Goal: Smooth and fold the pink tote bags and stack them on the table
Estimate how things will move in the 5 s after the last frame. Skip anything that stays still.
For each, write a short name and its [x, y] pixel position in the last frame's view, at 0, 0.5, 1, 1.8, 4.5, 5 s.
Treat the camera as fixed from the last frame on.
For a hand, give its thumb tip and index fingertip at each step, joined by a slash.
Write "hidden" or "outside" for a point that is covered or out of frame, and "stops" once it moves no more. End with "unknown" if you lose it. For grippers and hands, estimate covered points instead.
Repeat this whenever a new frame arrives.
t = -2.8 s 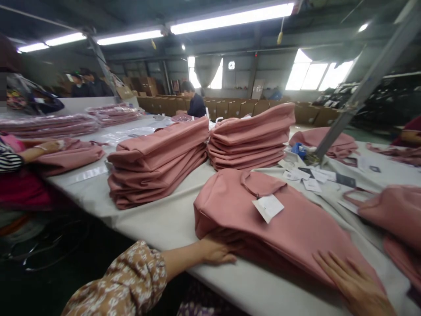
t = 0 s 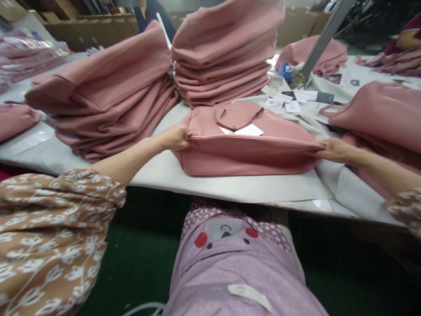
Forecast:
left hand: [194, 147]/[190, 146] [182, 167]/[180, 139] [189, 153]/[189, 138] [204, 150]/[209, 151] unknown

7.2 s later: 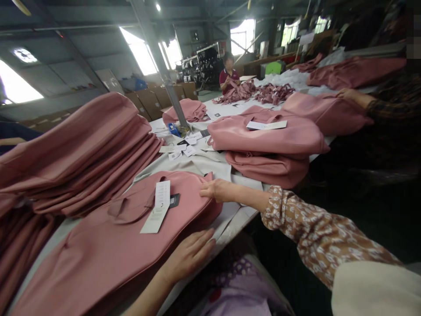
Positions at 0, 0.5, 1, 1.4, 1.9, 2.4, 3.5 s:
pink tote bag with tags: [128, 237] [133, 236] [128, 239] [133, 243] [140, 235] [147, 229] [157, 248]
right hand: [212, 196]/[204, 198] [208, 201]/[207, 202] [210, 202]/[204, 202] [215, 200]/[202, 196] [197, 199]/[198, 182] [197, 195]/[208, 175] [204, 217]/[195, 209]

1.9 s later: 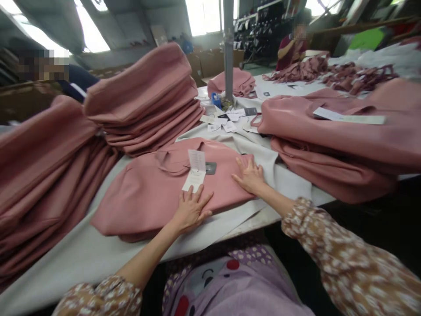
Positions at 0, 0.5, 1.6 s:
pink tote bag with tags: [181, 186] [187, 183] [193, 202]
left hand: [211, 209]/[213, 192] [142, 205]/[128, 195] [174, 259]/[176, 222]
right hand: [234, 174]/[240, 158] [235, 170]/[250, 154] [239, 193]/[233, 182]

